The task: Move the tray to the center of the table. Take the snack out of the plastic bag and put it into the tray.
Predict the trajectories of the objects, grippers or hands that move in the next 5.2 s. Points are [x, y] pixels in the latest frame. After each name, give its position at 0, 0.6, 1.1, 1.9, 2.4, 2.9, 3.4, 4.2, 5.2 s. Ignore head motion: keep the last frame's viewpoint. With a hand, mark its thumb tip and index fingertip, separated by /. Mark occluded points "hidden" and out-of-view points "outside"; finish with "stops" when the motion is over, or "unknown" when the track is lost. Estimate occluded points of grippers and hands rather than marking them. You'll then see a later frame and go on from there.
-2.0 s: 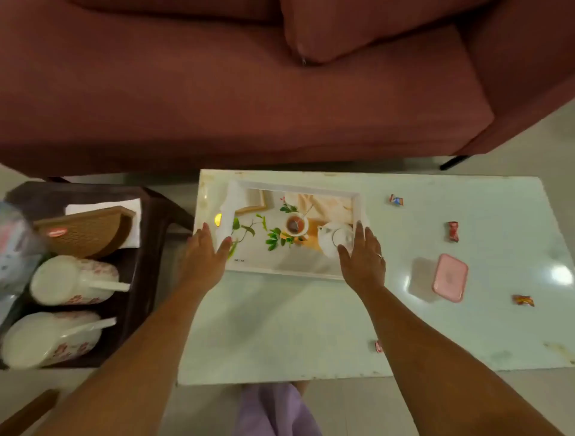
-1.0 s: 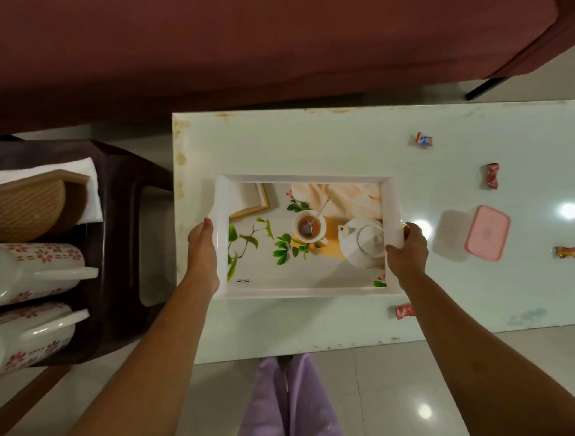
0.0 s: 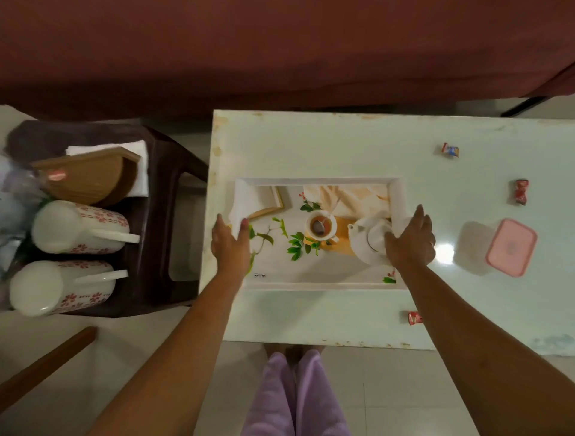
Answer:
clear zip bag with blue seal: [16, 211] [16, 211] [27, 208] outside [251, 180] [243, 188] [222, 201] [235, 232] [250, 214]
pink snack packet: hidden hidden hidden hidden hidden hidden [173, 197] [195, 221] [411, 188]
left hand: [243, 217]/[218, 213] outside outside unknown
right hand: [386, 233]/[421, 209] [23, 196]/[35, 180] outside unknown

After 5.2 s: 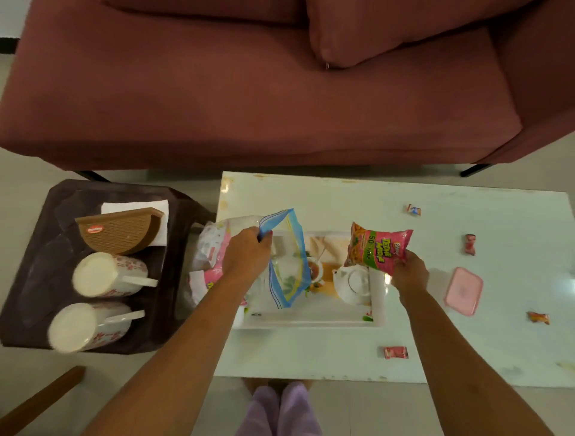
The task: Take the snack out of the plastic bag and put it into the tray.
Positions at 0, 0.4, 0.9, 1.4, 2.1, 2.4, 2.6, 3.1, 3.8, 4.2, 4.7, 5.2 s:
clear zip bag with blue seal: [252, 261] [265, 260] [252, 267] [246, 272] [256, 259] [271, 268] [272, 269] [272, 269] [274, 269] [272, 267] stops
pink snack packet: [379, 248] [366, 251] [382, 258] [382, 258] [382, 258] [382, 258] [382, 258] [382, 258] [382, 258] [375, 253] [381, 253] [376, 255]
green soya sticks packet: hidden hidden hidden hidden [328, 262] [370, 291] [379, 295] [383, 305] [384, 297] [390, 300] [390, 300] [382, 302]
left hand: [270, 228]/[268, 245] [286, 228]/[285, 244] [270, 233]/[271, 245] [240, 240]/[247, 241] [273, 236]/[277, 248] [304, 255]/[301, 269] [308, 257]/[306, 270] [309, 257]/[308, 268] [305, 254]/[308, 263] [303, 252]/[307, 262] stops
right hand: [396, 265]/[388, 259] [383, 258]/[383, 251] [281, 258]/[273, 258] [246, 258]/[252, 259] [357, 258]/[351, 252] [394, 300]/[393, 297] [403, 298]/[395, 297] [369, 311]/[387, 294] [355, 301]/[372, 276] [340, 266]/[335, 239] [349, 265]/[359, 240] [349, 298]/[380, 275]

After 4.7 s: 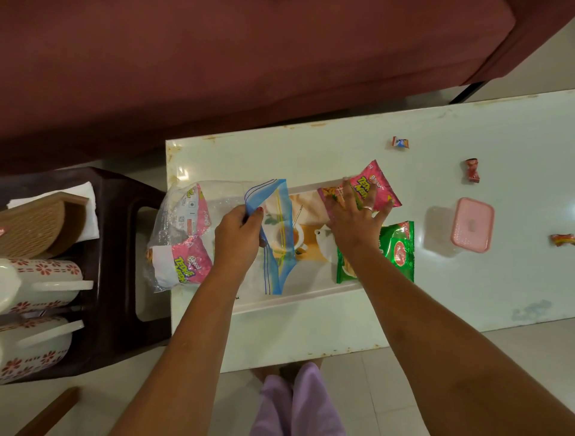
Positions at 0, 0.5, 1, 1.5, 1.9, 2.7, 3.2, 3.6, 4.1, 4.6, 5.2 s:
clear zip bag with blue seal: [218, 236] [216, 236] [214, 236] [211, 240] [193, 248] [191, 226] [215, 218] [211, 207] [215, 216] stops
green soya sticks packet: [382, 253] [375, 254] [373, 251] [366, 254] stops
pink snack packet: [190, 209] [190, 209] [190, 209] [190, 209] [199, 209] [223, 208] [329, 201] [331, 203] [324, 215] [323, 229] [320, 200]
left hand: [256, 209]/[265, 220] [253, 209]/[259, 221] [250, 207]/[258, 217] [243, 210]/[250, 221] [169, 217]/[174, 224] [165, 189]/[158, 206] [214, 187]/[203, 189] [213, 181]/[201, 179] [223, 188]/[212, 191] [227, 191]/[217, 194] [226, 192]/[215, 197]
right hand: [329, 218]/[336, 185] [336, 258]/[369, 223] [345, 274]/[353, 237] [258, 241]/[252, 239] [182, 244]/[175, 213] [243, 199]/[235, 193] [339, 229]/[338, 229] [357, 210]/[353, 210] [355, 224]/[348, 232] [361, 241]/[355, 251] [349, 209]/[338, 212]

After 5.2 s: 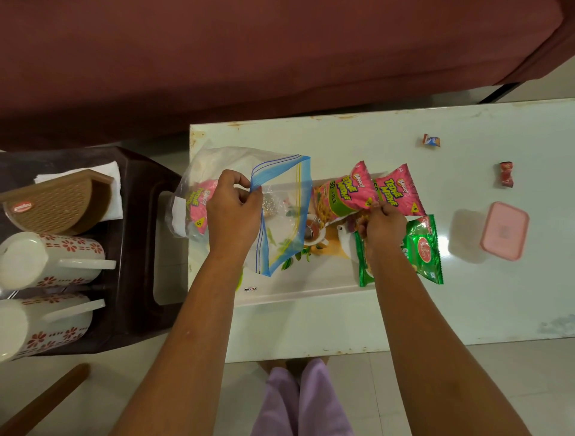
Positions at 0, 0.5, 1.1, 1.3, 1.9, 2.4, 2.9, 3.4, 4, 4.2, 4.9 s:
clear zip bag with blue seal: [247, 207] [244, 207] [232, 205] [220, 214] [231, 213] [279, 205] [259, 174] [248, 213] [244, 218] [242, 221] [265, 218]
pink snack packet: [200, 205] [200, 205] [211, 195] [214, 191] [226, 180] [324, 173] [379, 248] [366, 256] [355, 254] [359, 250] [371, 248]
left hand: [257, 180]/[246, 184] [255, 181]/[246, 185] [197, 171]/[187, 170] [174, 175]/[164, 174] [194, 161]/[178, 164] [239, 161]/[234, 150] [221, 149]/[216, 131] [258, 183]/[248, 173] [269, 194]/[257, 185] [266, 198]/[255, 189] [222, 170]/[230, 158]
right hand: [377, 206]/[366, 208] [377, 209]/[370, 209] [212, 221]/[212, 189] [183, 216]/[191, 173] [253, 187]/[247, 185] [382, 173]/[385, 175] [397, 225]/[397, 225] [395, 235]/[386, 233] [376, 248]/[382, 232] [384, 244]/[397, 230] [305, 231]/[352, 180]

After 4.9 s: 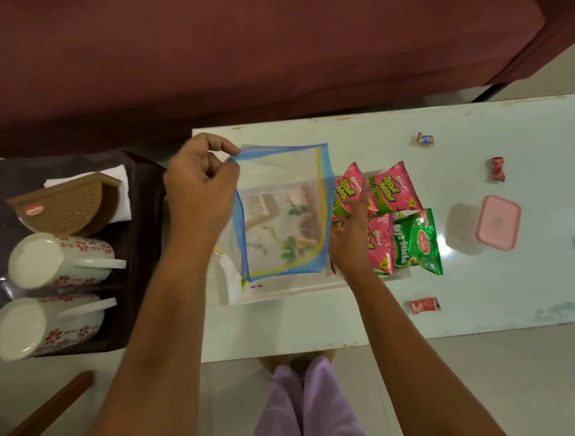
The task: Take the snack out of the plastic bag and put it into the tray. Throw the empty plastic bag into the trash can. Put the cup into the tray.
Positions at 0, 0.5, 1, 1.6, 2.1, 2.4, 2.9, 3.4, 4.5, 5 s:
clear zip bag with blue seal: [274, 211] [268, 199] [468, 190] outside outside outside outside outside outside hidden
left hand: [233, 167]/[242, 156] [272, 162]/[302, 170] [439, 231]/[345, 168] outside outside outside outside outside outside/[541, 332] [337, 382]/[299, 341]
right hand: [310, 226]/[353, 177] [273, 219]/[272, 208] [383, 211]/[382, 203] outside outside outside outside outside outside/[566, 295] [346, 348]/[319, 311]

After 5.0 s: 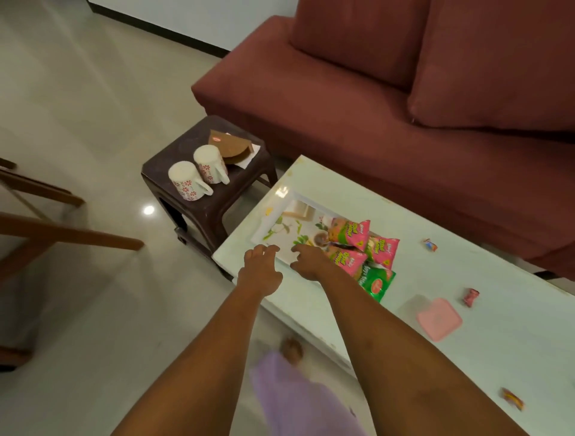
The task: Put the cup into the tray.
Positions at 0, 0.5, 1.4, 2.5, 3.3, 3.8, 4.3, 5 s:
white mug with red flowers: [187, 181] [188, 180] [203, 192] [293, 240] [313, 249] [317, 250] [315, 249] [319, 252]
white mug with red flowers: [210, 165] [210, 165] [213, 166] [311, 214] [315, 216] [317, 217] [322, 223] [322, 223]
left hand: [277, 273]/[275, 248] [194, 178]/[176, 159] [199, 186]/[190, 162] [289, 240]/[294, 216] [311, 249]/[311, 222] [317, 248]/[311, 223] [318, 244]/[305, 221] [322, 246]/[308, 223]
right hand: [292, 266]/[292, 250] [225, 174]/[226, 164] [209, 175]/[203, 150] [309, 225]/[314, 201] [317, 224]/[314, 201] [319, 226]/[315, 202] [326, 236]/[325, 208] [328, 237]/[325, 208]

